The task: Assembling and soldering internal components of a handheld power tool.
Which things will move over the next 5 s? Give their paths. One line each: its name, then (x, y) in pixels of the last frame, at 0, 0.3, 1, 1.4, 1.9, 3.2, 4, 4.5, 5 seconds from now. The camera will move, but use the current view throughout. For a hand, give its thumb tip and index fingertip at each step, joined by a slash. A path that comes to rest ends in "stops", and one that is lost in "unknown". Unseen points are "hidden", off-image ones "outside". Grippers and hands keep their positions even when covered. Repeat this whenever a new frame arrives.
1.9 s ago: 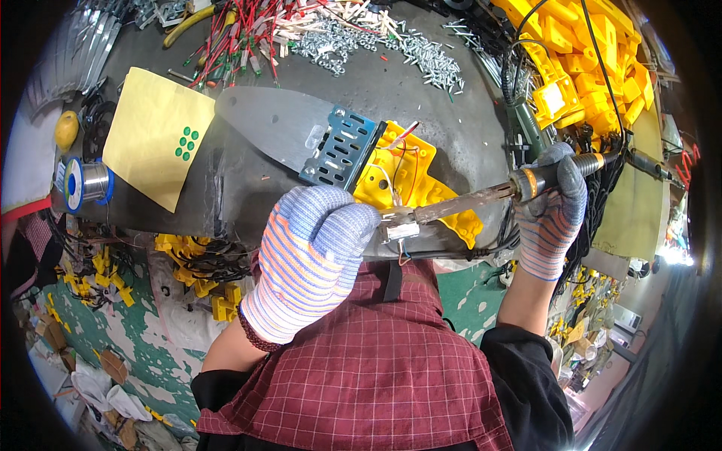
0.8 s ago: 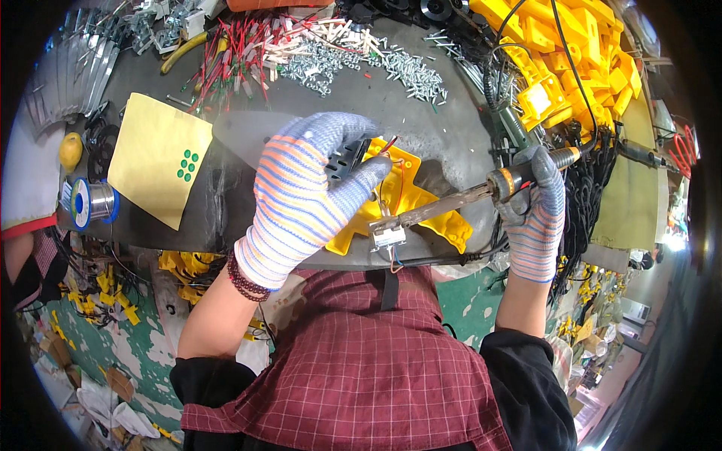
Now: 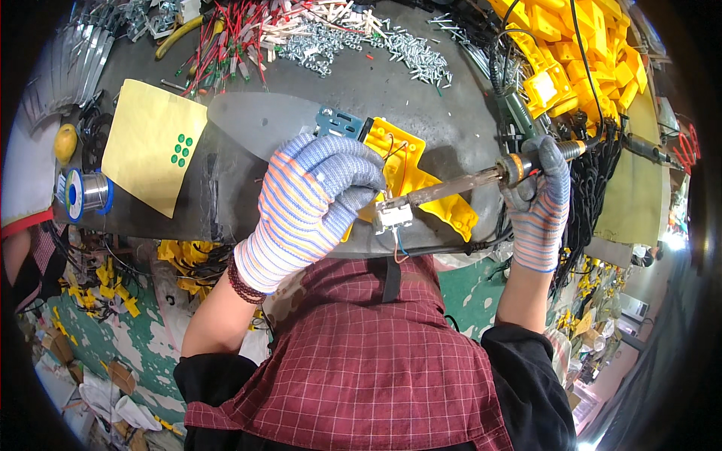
left hand: (370, 195)/(367, 184) (371, 194)/(368, 186) (368, 196)/(371, 191) (364, 198)/(369, 195) (361, 198)/(367, 195) (362, 203)/(375, 193) (361, 209)/(376, 196) (360, 210)/(375, 197) (340, 204)/(359, 185)

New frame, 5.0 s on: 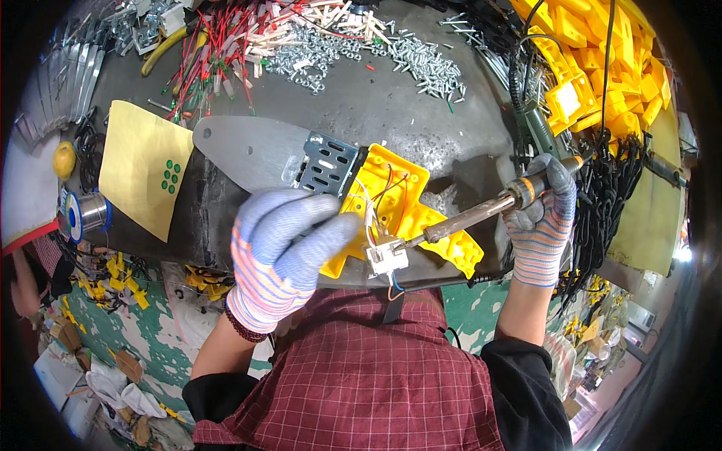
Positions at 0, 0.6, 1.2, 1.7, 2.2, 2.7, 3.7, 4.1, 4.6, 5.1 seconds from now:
soldering iron: (522, 192) (517, 189) (518, 189) (518, 190) (518, 195) (518, 193) (536, 157) (515, 151) (436, 164) (449, 137)
black power cord: (473, 283) (473, 283) (473, 283) (473, 283) (473, 283) (473, 283) (482, 284) (482, 284) (449, 284) (425, 244)
left hand: (333, 238)/(351, 223) (335, 255)/(342, 239) (359, 246)/(351, 235) (366, 250)/(348, 230) (363, 258)/(374, 249) (359, 251)/(375, 244) (402, 310)/(404, 262) (393, 297)/(406, 255) (394, 297)/(408, 256) (332, 318)/(347, 296)
right hand: (558, 170)/(547, 162) (554, 159)/(542, 161) (554, 162)/(540, 163) (556, 163)/(542, 161) (554, 174)/(544, 162) (555, 173)/(544, 163) (581, 153)/(559, 135) (554, 210)/(542, 164) (421, 225)/(421, 204) (434, 204)/(447, 183)

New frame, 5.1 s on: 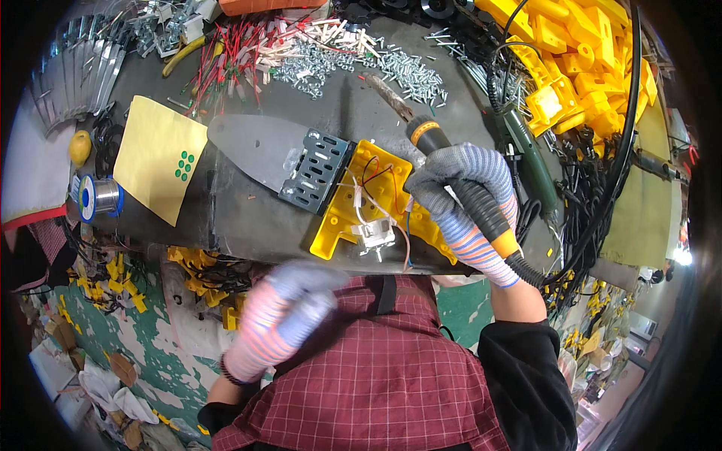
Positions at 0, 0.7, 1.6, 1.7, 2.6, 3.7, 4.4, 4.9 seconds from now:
soldering iron: (424, 133) (438, 103) (557, 160) (531, 177) (496, 165) (500, 168) (506, 167) (499, 165)
black power cord: (408, 231) (416, 225) (459, 251) (458, 250) (457, 245) (451, 244) stops
left hand: (324, 298)/(338, 279) (397, 191)/(392, 167) (399, 161)/(392, 154) (403, 156)/(395, 152) (403, 156)/(397, 137) (404, 182)/(415, 174) (388, 198)/(398, 176) (383, 196)/(393, 174)
right hand: (414, 193)/(423, 171) (423, 163)/(433, 145) (607, 173)/(573, 133) (577, 161)/(546, 147) (538, 143)/(512, 139) (541, 146)/(517, 142) (543, 146)/(522, 143) (536, 139)/(515, 138)

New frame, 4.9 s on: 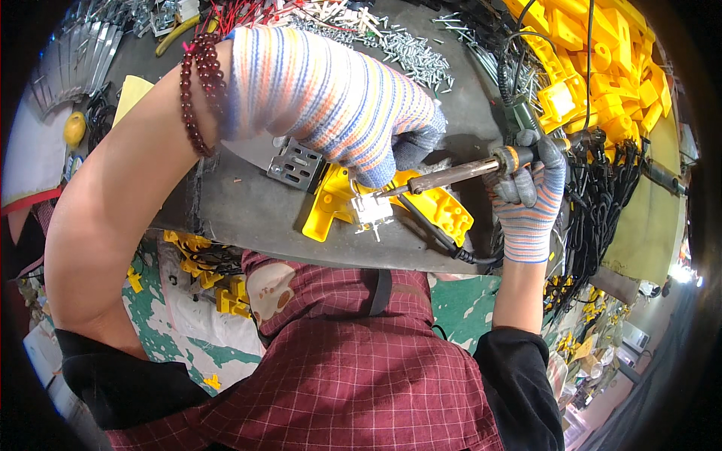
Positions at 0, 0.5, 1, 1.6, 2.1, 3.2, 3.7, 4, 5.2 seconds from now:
soldering iron: (509, 159) (507, 160) (512, 158) (512, 160) (572, 143) outside stops
black power cord: (449, 245) (451, 243) (451, 244) (451, 246) (449, 241) (445, 243) (433, 229) (431, 226) (451, 252)
left hand: (379, 181)/(392, 158) (381, 185)/(393, 159) (384, 190)/(393, 160) (383, 194)/(392, 163) (384, 195)/(392, 153) (383, 194)/(387, 166) (379, 195)/(393, 175) (376, 189)/(393, 173) (382, 237)/(358, 208)
right hand: (550, 136)/(528, 132) (545, 137)/(522, 134) (548, 136)/(528, 134) (548, 138)/(526, 136) (609, 131)/(593, 112) (447, 105)/(452, 77) (398, 241)/(411, 196) (394, 241)/(410, 202) (390, 169)/(407, 163)

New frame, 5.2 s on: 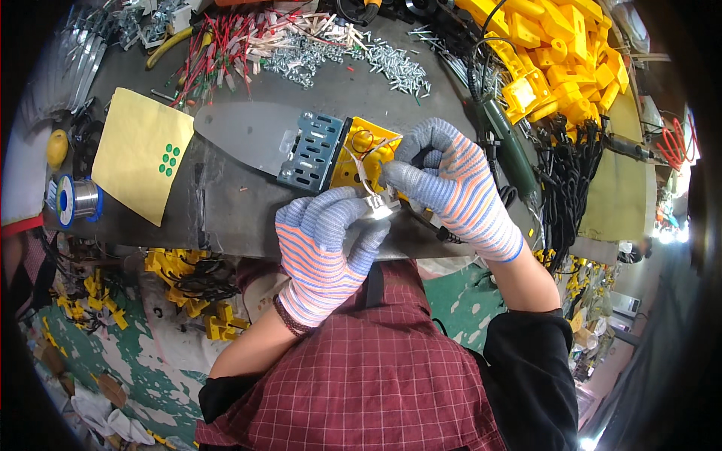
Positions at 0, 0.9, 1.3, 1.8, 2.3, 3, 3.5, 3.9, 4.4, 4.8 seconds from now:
right hand: (391, 165)/(401, 158) (384, 170)/(394, 157) (395, 200)/(400, 187) (402, 170)/(398, 152) (356, 157)/(369, 142) (354, 161)/(364, 151) (368, 170)/(371, 160) (377, 179)/(383, 167) (369, 164)/(371, 151) (361, 168)/(366, 154)

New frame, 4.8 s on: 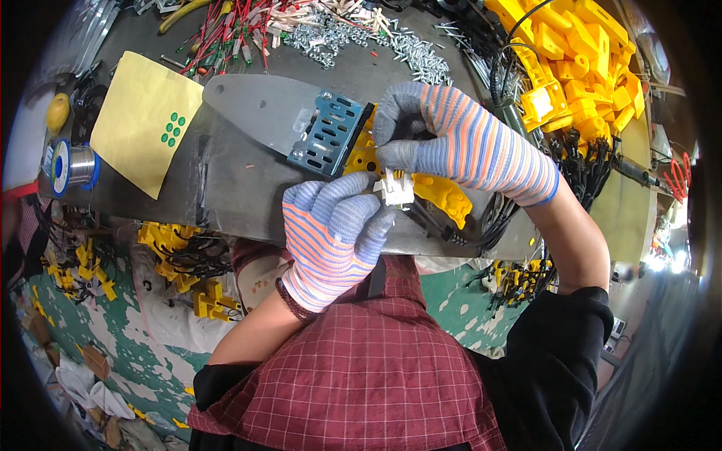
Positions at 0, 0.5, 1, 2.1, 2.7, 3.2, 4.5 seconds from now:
yellow tool housing with metal blade: (359, 140) (359, 140) (359, 140) (359, 140) (359, 140) (331, 159) (331, 184)
white thermostat switch: (396, 191) (395, 194) (391, 194) (398, 196) (398, 196) (376, 194) (379, 222)
black power cord: (450, 235) (450, 235) (450, 235) (450, 235) (456, 236) (450, 225) (494, 218)
left hand: (386, 214)/(374, 200) (387, 215)/(373, 201) (386, 213)/(372, 200) (364, 155)/(375, 139) (311, 176)/(349, 141) (301, 197)/(331, 162) (315, 236)/(330, 203)
right hand: (380, 157)/(385, 143) (398, 168)/(402, 157) (391, 173)/(394, 159) (394, 165)/(405, 142) (463, 226)/(477, 211) (450, 239)/(473, 227) (349, 245)/(382, 209)

